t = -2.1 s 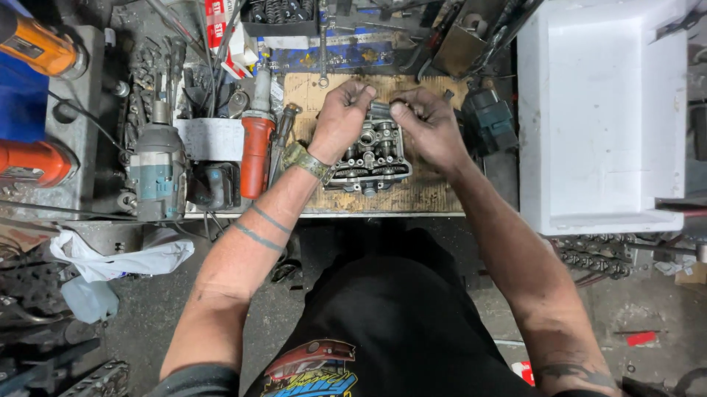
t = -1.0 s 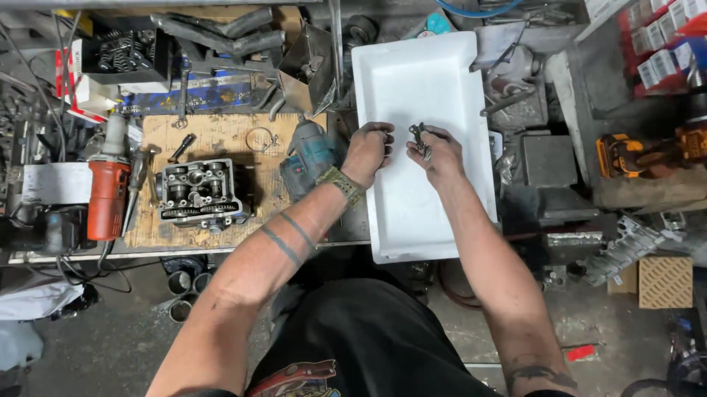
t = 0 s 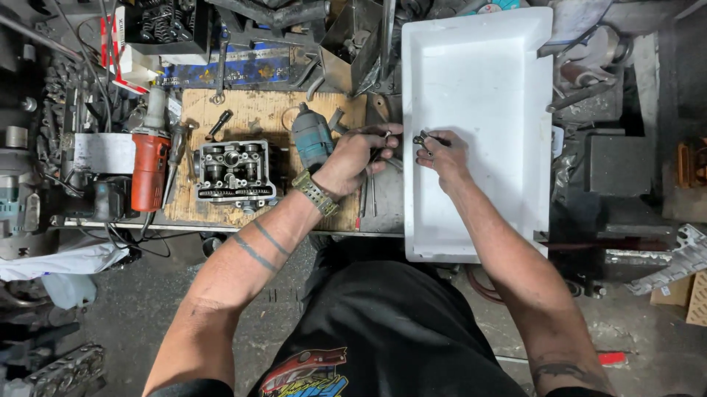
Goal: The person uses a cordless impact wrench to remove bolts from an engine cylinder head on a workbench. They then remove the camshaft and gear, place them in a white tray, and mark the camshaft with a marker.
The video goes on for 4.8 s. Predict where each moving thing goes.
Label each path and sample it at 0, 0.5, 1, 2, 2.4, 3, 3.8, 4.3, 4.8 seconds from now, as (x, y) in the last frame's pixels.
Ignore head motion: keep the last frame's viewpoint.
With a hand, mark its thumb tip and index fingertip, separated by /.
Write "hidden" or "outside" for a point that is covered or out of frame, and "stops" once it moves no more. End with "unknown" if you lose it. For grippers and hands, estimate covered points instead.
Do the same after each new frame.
bunch of metal bolts: (422, 141) (417, 147) (411, 129) stops
left hand: (382, 141)/(398, 130) (407, 154)/(417, 140) (421, 139)/(424, 138) (307, 181)/(310, 172) (279, 101)/(282, 75) (262, 109)/(263, 88) (359, 93)/(365, 69) stops
right hand: (426, 139)/(429, 136) (425, 152)/(430, 147) (432, 163)/(434, 154) outside outside outside outside outside outside

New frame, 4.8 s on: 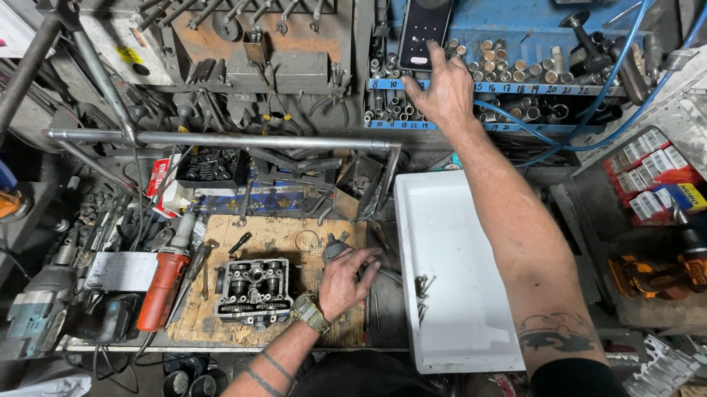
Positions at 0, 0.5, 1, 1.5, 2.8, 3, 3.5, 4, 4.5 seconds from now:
right hand: (406, 74)/(430, 42) (414, 69)/(446, 32) (403, 94)/(417, 67) (398, 71)/(441, 21) (408, 78)/(431, 47) (403, 82)/(428, 44) (408, 66)/(442, 27) (407, 79)/(436, 37) (392, 114)/(411, 80)

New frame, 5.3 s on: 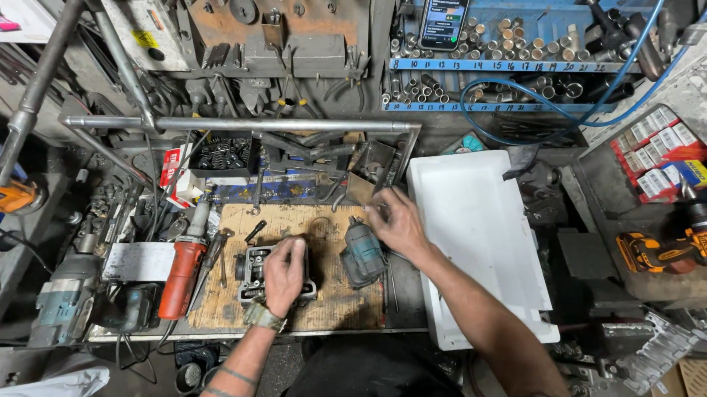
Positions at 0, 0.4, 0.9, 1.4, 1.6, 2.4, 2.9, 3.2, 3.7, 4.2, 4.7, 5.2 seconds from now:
silver camshaft holder bracket: (263, 265) (263, 265) (263, 265) (263, 265) (263, 265) (278, 298) (275, 298) (276, 300) (273, 299) (277, 300) (265, 276) (257, 273)
left hand: (297, 243)/(307, 247) (277, 286)/(265, 269) (261, 291)/(254, 277) (243, 312)/(242, 307) (249, 326)/(246, 312) (252, 307)/(251, 306) (249, 312)/(247, 308) (250, 312)/(247, 308) (250, 310)/(246, 310) (252, 311)/(245, 310) (238, 283)/(235, 281) (229, 284)/(222, 269)
right hand: (368, 208)/(374, 206) (342, 261)/(348, 238) (306, 307)/(314, 308) (292, 320)/(293, 304) (297, 322)/(295, 309) (306, 300)/(313, 295) (306, 302)/(313, 296) (303, 303)/(312, 300) (298, 300)/(311, 300) (306, 310)/(318, 307) (299, 279)/(306, 275) (292, 277)/(296, 265)

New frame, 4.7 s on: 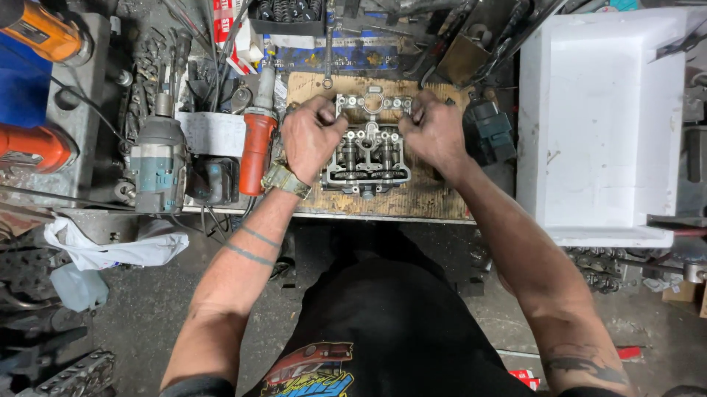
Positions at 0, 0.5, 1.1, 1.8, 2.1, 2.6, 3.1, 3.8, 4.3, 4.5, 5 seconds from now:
silver camshaft holder bracket: (372, 112) (369, 108) (377, 129) (374, 129) (379, 127) (384, 123) (377, 131) (437, 123) (585, 108) (561, 102) (566, 106)
left hand: (338, 117)/(333, 113) (334, 118)/(327, 98) (337, 142)/(328, 120) (338, 141)/(331, 115) (341, 137)/(334, 109) (343, 136)/(341, 115) (338, 138)/(331, 117) (409, 125)/(407, 86) (606, 67)/(633, 67) (576, 67)/(594, 65) (587, 59)/(613, 49)
right hand: (408, 120)/(415, 116) (402, 117)/(411, 102) (415, 141)/(423, 124) (417, 135)/(422, 119) (422, 132)/(424, 118) (421, 138)/(428, 120) (414, 154)/(416, 131) (488, 134)/(505, 115) (618, 137)/(621, 132) (600, 126)/(601, 124) (591, 122)/(603, 114)

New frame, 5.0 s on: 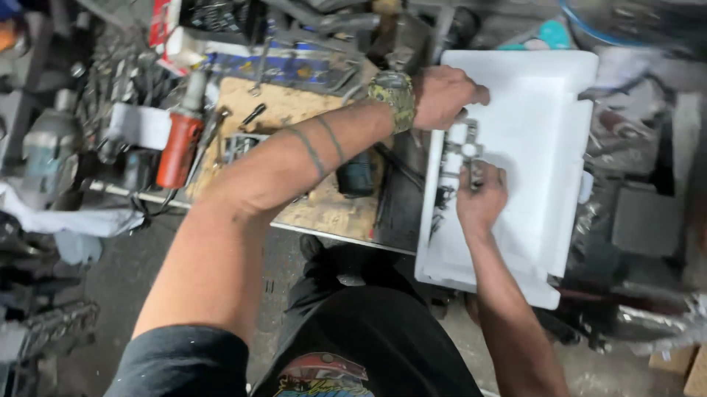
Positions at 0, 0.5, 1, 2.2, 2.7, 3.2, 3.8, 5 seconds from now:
silver camshaft holder bracket: (464, 152) (430, 147) stops
camshaft with gear: (282, 171) (282, 171) (282, 171) (226, 156) (229, 153) (200, 150) (196, 153) (198, 163)
left hand: (452, 107)/(476, 100) (206, 160)/(205, 150) (204, 170)/(202, 156) (166, 125)/(194, 122) (181, 156)/(176, 110) (156, 146)/(175, 107) (157, 151)/(184, 114) (154, 140)/(189, 132)
right hand: (463, 171)/(474, 164) (281, 199)/(280, 194) (250, 176)/(249, 169) (212, 183)/(218, 169) (215, 167)/(230, 160) (169, 174)/(171, 164) (163, 178)/(161, 173) (165, 188)/(168, 173)

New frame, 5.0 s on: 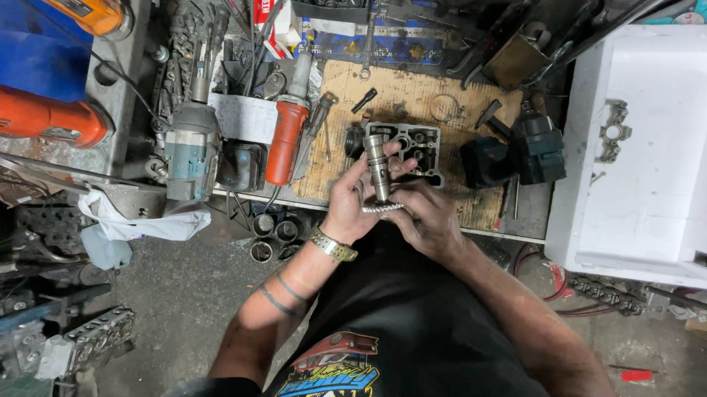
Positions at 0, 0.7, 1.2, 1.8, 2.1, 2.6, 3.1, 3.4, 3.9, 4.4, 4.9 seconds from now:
camshaft with gear: (379, 174) (403, 181) (394, 177) (385, 180) (391, 200) (394, 201) (396, 199) (408, 188) (488, 204) (508, 214) (482, 200)
left hand: (361, 158)/(392, 146) (407, 198)/(392, 171) (399, 193)/(398, 168) (373, 187)/(377, 165) (371, 189)/(381, 173) (380, 188)/(389, 180) (378, 187)/(388, 179) (394, 188)/(403, 175) (463, 187)/(477, 171) (504, 177)/(499, 177) (450, 143)/(456, 131)
right hand: (385, 208)/(389, 193) (446, 180)/(433, 179) (442, 141)/(410, 173) (415, 164)/(411, 149) (412, 163)/(415, 157) (431, 142)/(411, 160) (437, 139)/(413, 159) (434, 153)/(418, 156) (482, 233)/(535, 173) (508, 248)/(542, 200) (475, 231)/(486, 224)

